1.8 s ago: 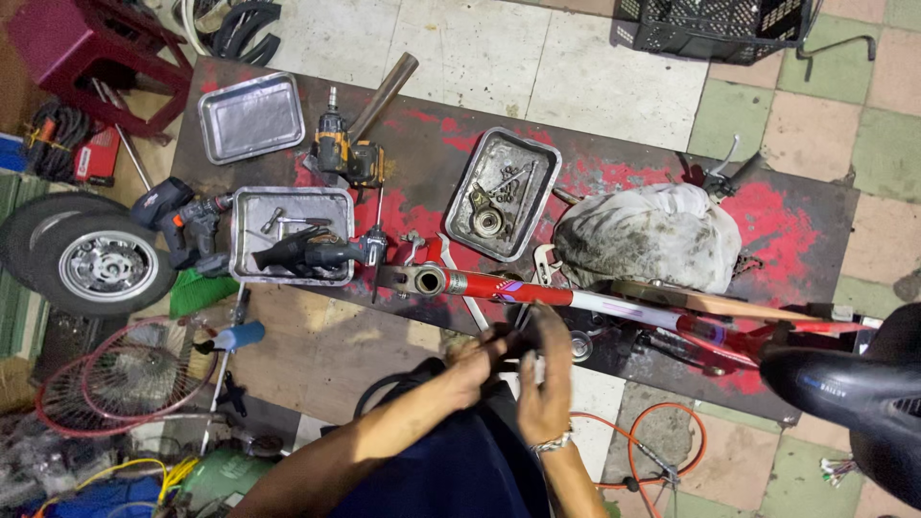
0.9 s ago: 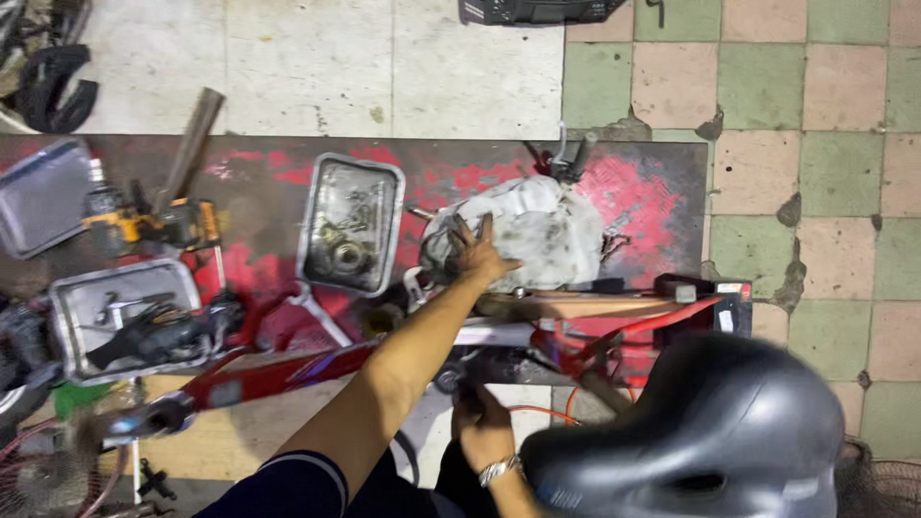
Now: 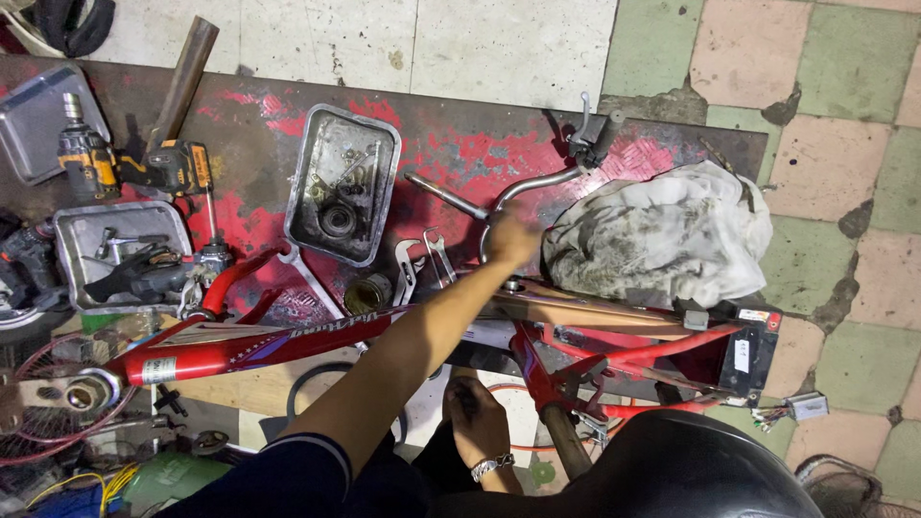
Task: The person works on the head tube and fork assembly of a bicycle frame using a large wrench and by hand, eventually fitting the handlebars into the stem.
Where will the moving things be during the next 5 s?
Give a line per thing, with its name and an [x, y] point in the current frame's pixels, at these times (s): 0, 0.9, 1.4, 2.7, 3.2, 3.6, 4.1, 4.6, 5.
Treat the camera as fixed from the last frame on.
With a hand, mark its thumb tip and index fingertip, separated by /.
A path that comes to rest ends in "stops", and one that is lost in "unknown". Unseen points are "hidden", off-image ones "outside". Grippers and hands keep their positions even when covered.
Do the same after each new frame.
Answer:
chrome handlebar with stem: [492, 216] [487, 218] [449, 221] [509, 222] stops
long steel stem bolt: [373, 184] [373, 184] [373, 184] [373, 184] [373, 184] [402, 248] [467, 358] [502, 367] [500, 374]
left hand: [544, 225]/[517, 207] [488, 199]/[489, 204] [446, 203]/[450, 203] [415, 170]/[420, 178] [384, 199]/[379, 201] [398, 281]/[398, 265] [427, 320]/[427, 309] [437, 310]/[433, 295] [417, 386]/[414, 371]
right hand: [453, 397]/[458, 383] [426, 409]/[437, 387] [430, 420]/[438, 400] [456, 399]/[467, 389] [446, 404]/[455, 394] [430, 373]/[432, 358] [469, 385]/[476, 385] [486, 404]/[490, 399] [491, 384]/[493, 389]

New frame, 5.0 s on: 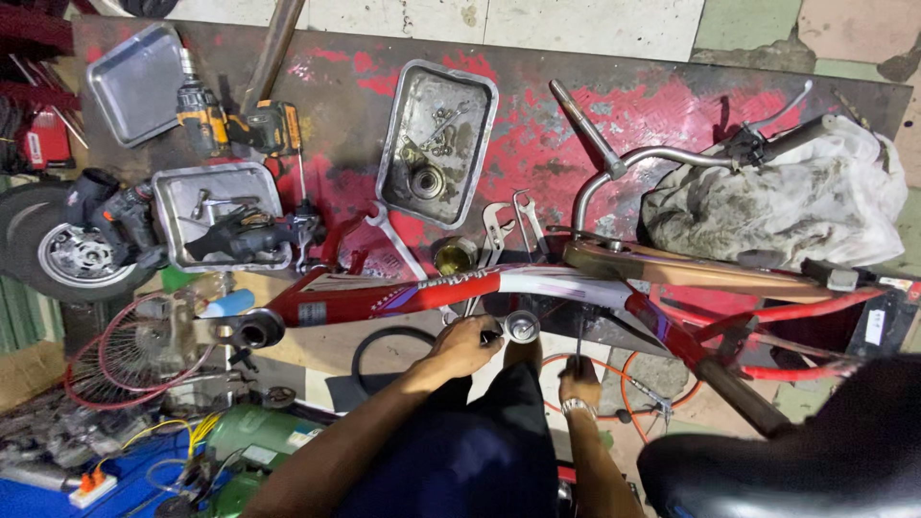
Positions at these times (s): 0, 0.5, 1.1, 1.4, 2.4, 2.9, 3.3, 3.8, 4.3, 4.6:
chrome handlebar with stem: [616, 168] [616, 168] [616, 168] [616, 168] [616, 168] [616, 168] [616, 168] [625, 117] [635, 83] [597, 13]
left hand: [504, 341]/[497, 327] [451, 333]/[447, 313] [401, 297]/[393, 281] [400, 310]/[375, 288] [402, 299]/[384, 293] [414, 270]/[403, 260] [423, 267]/[410, 254] [541, 210]/[536, 197] [559, 162]/[554, 158] [555, 122]/[525, 83]
right hand: [571, 350]/[571, 355] [589, 305]/[592, 310] [561, 278]/[549, 276] [563, 271]/[549, 262] [533, 272]/[536, 260] [550, 345]/[553, 334] [522, 346]/[529, 338] [521, 355]/[529, 344] [545, 385]/[551, 373] [543, 351]/[563, 335]

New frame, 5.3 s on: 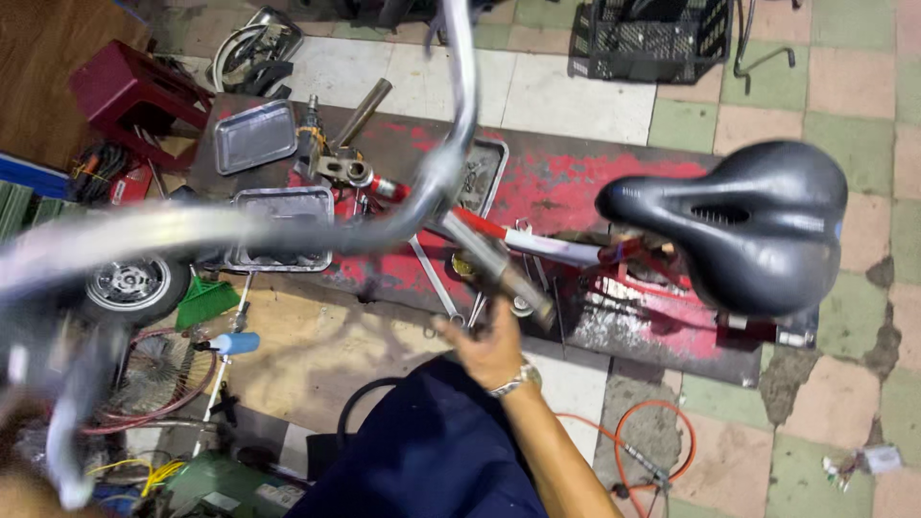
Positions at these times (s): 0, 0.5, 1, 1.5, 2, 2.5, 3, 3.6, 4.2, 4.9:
chrome handlebar with stem: [527, 209] [431, 447] [666, 472] [657, 391] [660, 419] [647, 428] [634, 402] [629, 414] [597, 401] [575, 397]
long steel stem bolt: [570, 300] [570, 300] [570, 300] [555, 265] [594, 301] [550, 406] hidden hidden [544, 417] hidden
right hand: [440, 318]/[485, 270] outside/[480, 449] outside/[676, 508] [645, 461]/[641, 459] [666, 439]/[658, 438] [723, 449]/[687, 432] [706, 418]/[673, 397] [718, 441]/[685, 426] [633, 397]/[604, 377] [609, 397]/[592, 386]

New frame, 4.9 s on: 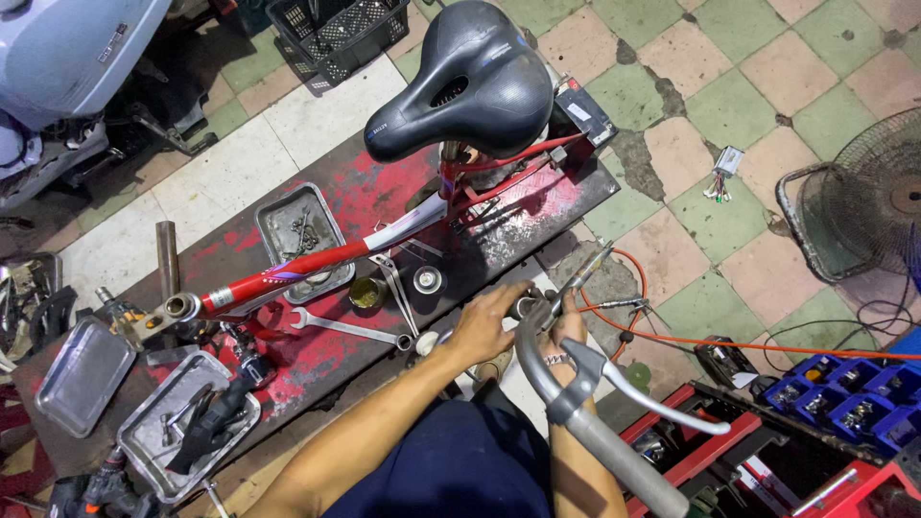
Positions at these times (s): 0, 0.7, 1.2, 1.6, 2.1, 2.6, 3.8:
chrome handlebar with stem: [540, 314] [591, 333] [570, 344] [539, 346] [526, 347] [489, 365] [496, 383]
left hand: [531, 331]/[530, 281] [572, 381]/[581, 328] [463, 368]/[454, 346] [510, 341]/[490, 322] [415, 354]/[412, 350] [282, 319]/[274, 319] [337, 228]/[342, 217]
right hand: [573, 294]/[554, 297] [606, 328]/[593, 332] [579, 332]/[568, 327] [547, 336]/[541, 326] [527, 341]/[529, 336] [489, 353]/[497, 349] [491, 371]/[505, 368]

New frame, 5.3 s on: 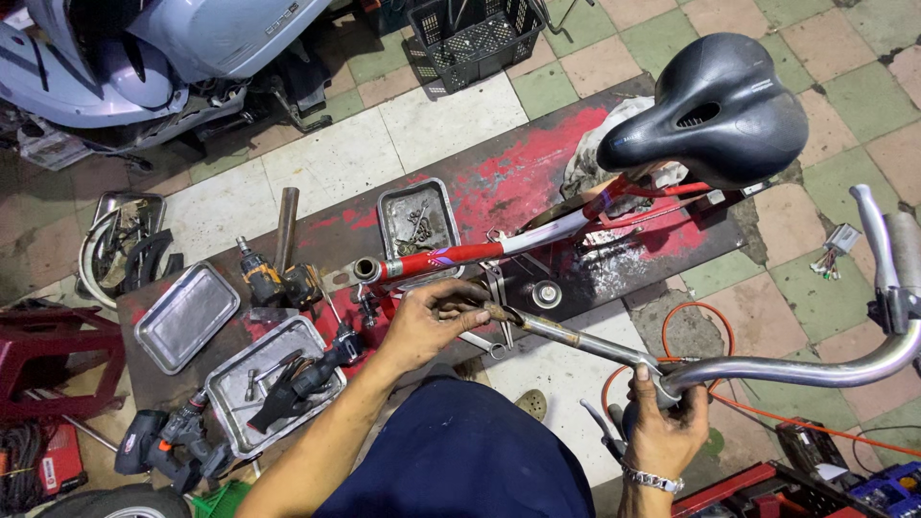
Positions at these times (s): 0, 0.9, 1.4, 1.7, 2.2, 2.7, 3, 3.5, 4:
chrome handlebar with stem: [665, 386] [640, 381] [591, 373] [557, 356] [506, 383] [501, 382] [501, 378] stops
small dark wedge nut: [494, 311] [488, 310] [488, 262] [519, 236] [511, 246] [498, 246] stops
left hand: [484, 318]/[484, 297] [484, 314]/[486, 296] [487, 255]/[492, 253] [519, 227]/[522, 229] [512, 239]/[519, 246] [493, 235]/[504, 245] [483, 238]/[502, 241] stops
right hand: [641, 367]/[662, 373] [617, 369]/[637, 359] [565, 380]/[598, 357] [535, 379]/[557, 348] [514, 404]/[536, 391] [516, 395]/[512, 398] [506, 393]/[513, 399] [501, 393]/[507, 400] [501, 391]/[501, 401]

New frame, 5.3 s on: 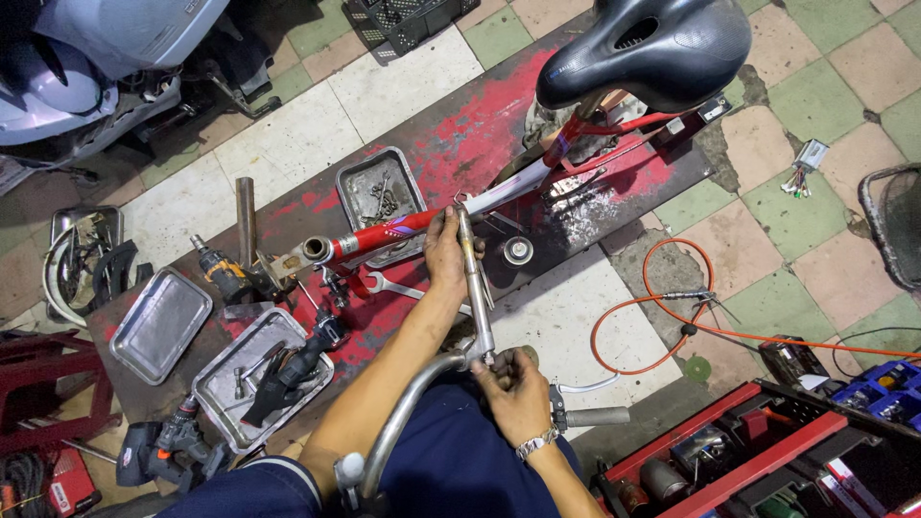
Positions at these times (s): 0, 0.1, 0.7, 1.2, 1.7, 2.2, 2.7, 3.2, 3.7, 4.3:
chrome handlebar with stem: [478, 350] [478, 349] [479, 348] [480, 347] [484, 347] [485, 348] [487, 348] [506, 326] [571, 263] [418, 149]
small dark wedge nut: [460, 211] [462, 211] [462, 213] [462, 213] [464, 211] [463, 210] [465, 211] [453, 187] [406, 233] [356, 273]
left hand: [448, 207]/[459, 211] [449, 208]/[459, 212] [449, 208]/[459, 212] [449, 208]/[460, 211] [451, 207]/[462, 210] [450, 208]/[462, 209] [452, 208]/[464, 209] [435, 185]/[451, 188] [404, 224]/[409, 218] [351, 281]/[358, 260]
right hand: [476, 362]/[495, 371] [486, 358]/[486, 375] [483, 360]/[493, 370] [488, 355]/[483, 366] [491, 355]/[489, 368] [490, 357]/[491, 368] [495, 358]/[494, 374] [507, 356]/[494, 333] [561, 288]/[557, 270] [343, 205]/[349, 182]

